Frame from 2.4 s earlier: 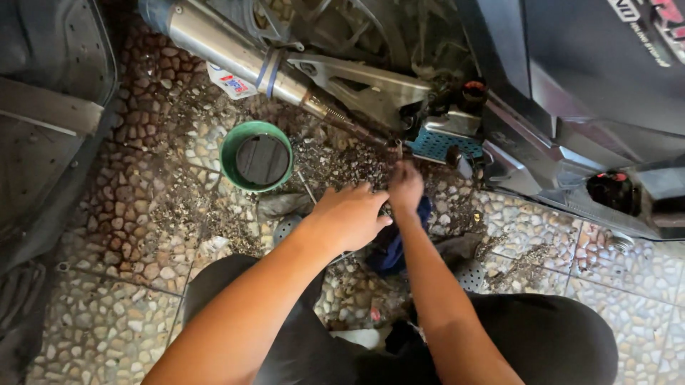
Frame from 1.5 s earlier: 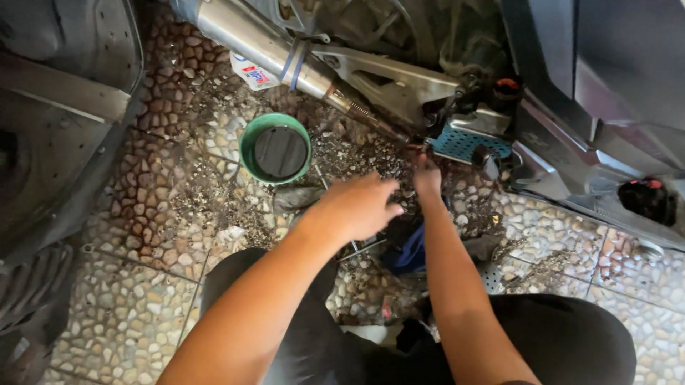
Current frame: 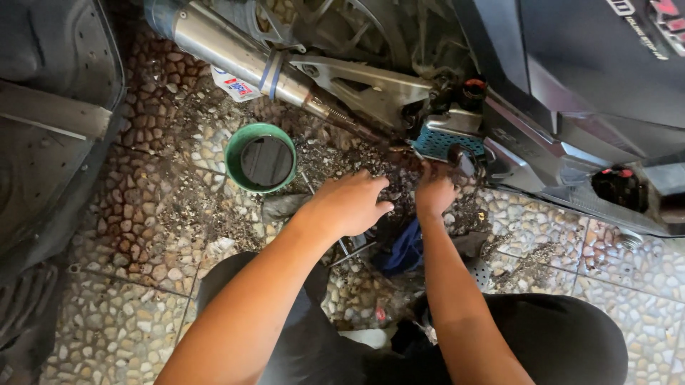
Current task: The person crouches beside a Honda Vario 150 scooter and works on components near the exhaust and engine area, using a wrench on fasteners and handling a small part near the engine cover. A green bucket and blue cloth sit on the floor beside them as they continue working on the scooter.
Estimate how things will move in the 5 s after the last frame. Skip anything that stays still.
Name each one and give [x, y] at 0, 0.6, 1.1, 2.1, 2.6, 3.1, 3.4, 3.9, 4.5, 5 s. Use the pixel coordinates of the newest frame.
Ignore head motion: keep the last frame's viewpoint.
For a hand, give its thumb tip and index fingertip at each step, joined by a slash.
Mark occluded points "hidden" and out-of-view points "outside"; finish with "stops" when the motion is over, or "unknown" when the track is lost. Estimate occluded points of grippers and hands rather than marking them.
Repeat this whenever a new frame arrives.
small silver wrench: hidden hidden [405, 152] [415, 231] [455, 205] [458, 205] hidden hidden hidden hidden
left hand: [391, 207]/[384, 183] [396, 210]/[389, 189] [401, 215]/[392, 194] [396, 215]/[386, 187] [413, 210]/[400, 182] [413, 208]/[400, 182] [415, 208]/[403, 181] [410, 209]/[398, 181] [401, 206]/[390, 176] [380, 189]/[368, 161]
right hand: [427, 162]/[437, 160] [422, 155]/[429, 160] [398, 154]/[393, 161] [409, 240]/[414, 237] [455, 198]/[456, 194] [458, 197]/[460, 195] [451, 191]/[454, 187] [435, 180]/[427, 176] [430, 178]/[429, 171] [444, 171]/[447, 172]

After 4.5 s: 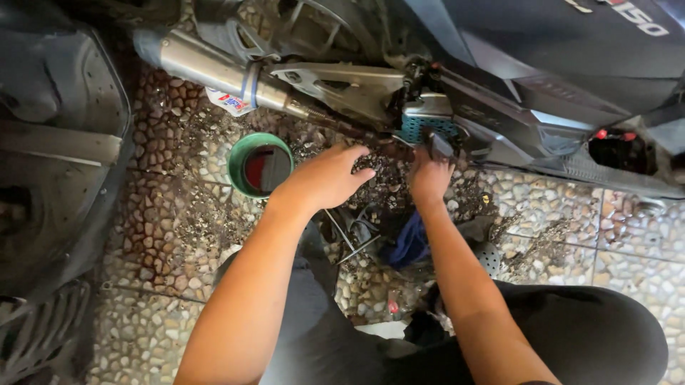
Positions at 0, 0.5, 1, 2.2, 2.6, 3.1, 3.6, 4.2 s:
left hand: [373, 173]/[364, 148] [351, 158]/[341, 136] [354, 160]/[345, 142] [354, 167]/[351, 141] [356, 164]/[351, 142] [364, 166]/[358, 144] [368, 178]/[364, 162] [371, 175]/[366, 151]
right hand: [419, 155]/[417, 148] [432, 146]/[435, 148] [412, 145]/[418, 150] [417, 153]/[415, 148] [418, 145]/[420, 143] [422, 141]/[431, 140] [387, 167]/[385, 171] [420, 151]/[418, 149]

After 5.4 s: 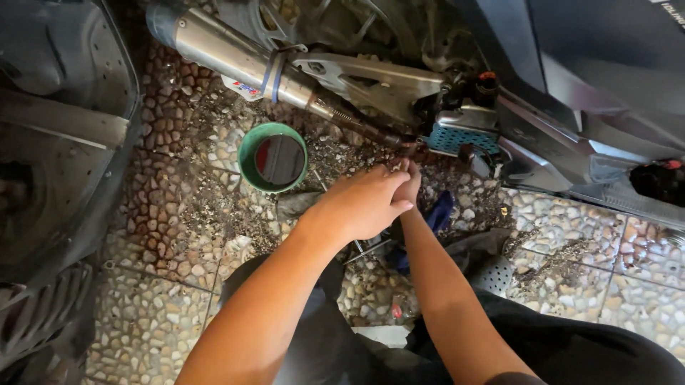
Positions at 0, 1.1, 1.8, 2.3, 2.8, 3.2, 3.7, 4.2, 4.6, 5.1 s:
small silver wrench: [406, 163] hidden hidden [443, 208] [474, 226] [465, 224] [453, 186] hidden hidden hidden
left hand: [408, 205]/[404, 178] [414, 206]/[405, 171] [419, 210]/[412, 177] [416, 207]/[409, 174] [406, 224]/[395, 191] [419, 265]/[408, 242] [395, 220]/[385, 207] [387, 221]/[375, 198] [398, 219]/[389, 192] [408, 233]/[399, 204]
right hand: [403, 159]/[396, 163] [446, 157]/[449, 162] [423, 198]/[424, 192] [454, 214]/[455, 209] [493, 233]/[496, 227] [483, 232]/[477, 228] [469, 197]/[469, 183] [459, 158]/[466, 150] [462, 159]/[460, 150] [464, 156]/[465, 159]

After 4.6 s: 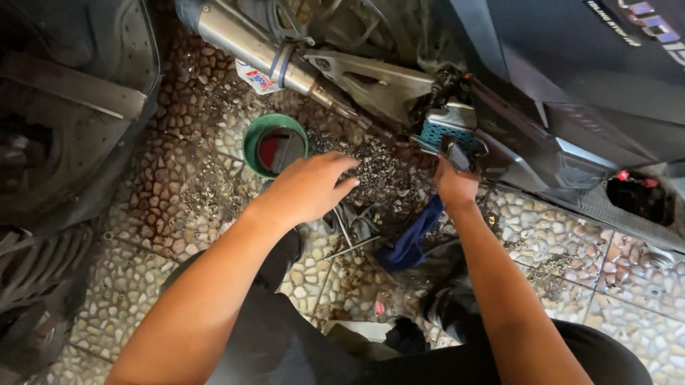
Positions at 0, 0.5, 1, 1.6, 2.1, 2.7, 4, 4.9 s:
small silver wrench: hidden hidden [420, 187] hidden hidden hidden [483, 174] hidden
left hand: [358, 182]/[356, 163] [365, 195]/[363, 174] [372, 206]/[370, 183] [344, 199]/[341, 175] [352, 202]/[348, 181] [353, 195]/[353, 173] [360, 199]/[358, 176] [358, 202]/[358, 176]
right hand: [442, 161]/[441, 153] [443, 157]/[445, 161] [426, 196]/[429, 192] [490, 194]/[492, 189] [465, 183]/[463, 184] [464, 178]/[466, 173] [482, 166]/[482, 164] [478, 172]/[480, 167]

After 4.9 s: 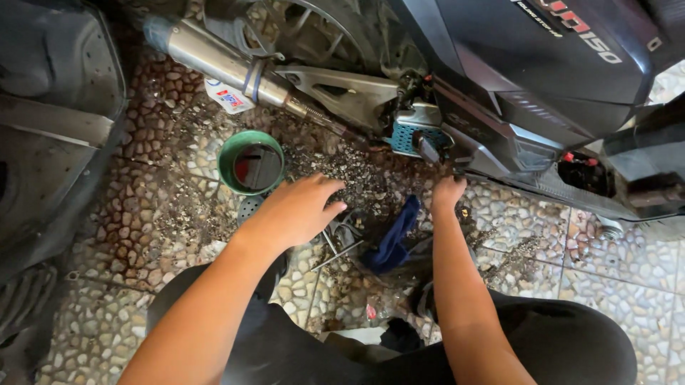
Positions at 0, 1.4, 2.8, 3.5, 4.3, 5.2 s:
left hand: [344, 206]/[341, 182] [346, 212]/[343, 189] [346, 214]/[344, 189] [346, 218]/[344, 193] [348, 224]/[348, 199] [351, 236]/[351, 210]
right hand: [449, 167]/[451, 162] [431, 170]/[431, 162] [448, 169]/[456, 161] [391, 218]/[388, 212] [419, 135]/[443, 139] [398, 123]/[423, 136]

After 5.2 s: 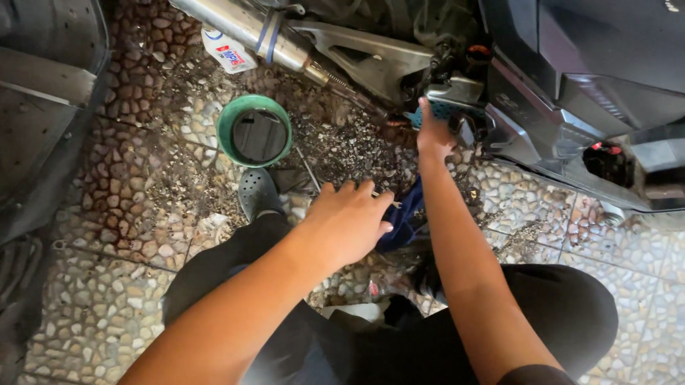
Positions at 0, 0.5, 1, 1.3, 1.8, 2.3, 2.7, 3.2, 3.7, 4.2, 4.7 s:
left hand: [389, 230]/[386, 200] [389, 228]/[387, 199] [391, 228]/[389, 201] [389, 218]/[384, 189] [359, 226]/[353, 201] [397, 224]/[388, 212] [418, 175]/[411, 173] [387, 147]/[371, 109] [395, 175]/[386, 147] [397, 175]/[389, 152] [397, 176]/[389, 154]
right hand: [422, 102]/[444, 116] [421, 118]/[441, 139] [397, 152]/[431, 126] [407, 202]/[412, 184] [430, 274]/[424, 244] [442, 278]/[434, 246] [438, 264]/[431, 233] [422, 252]/[417, 225] [421, 245]/[415, 219] stops

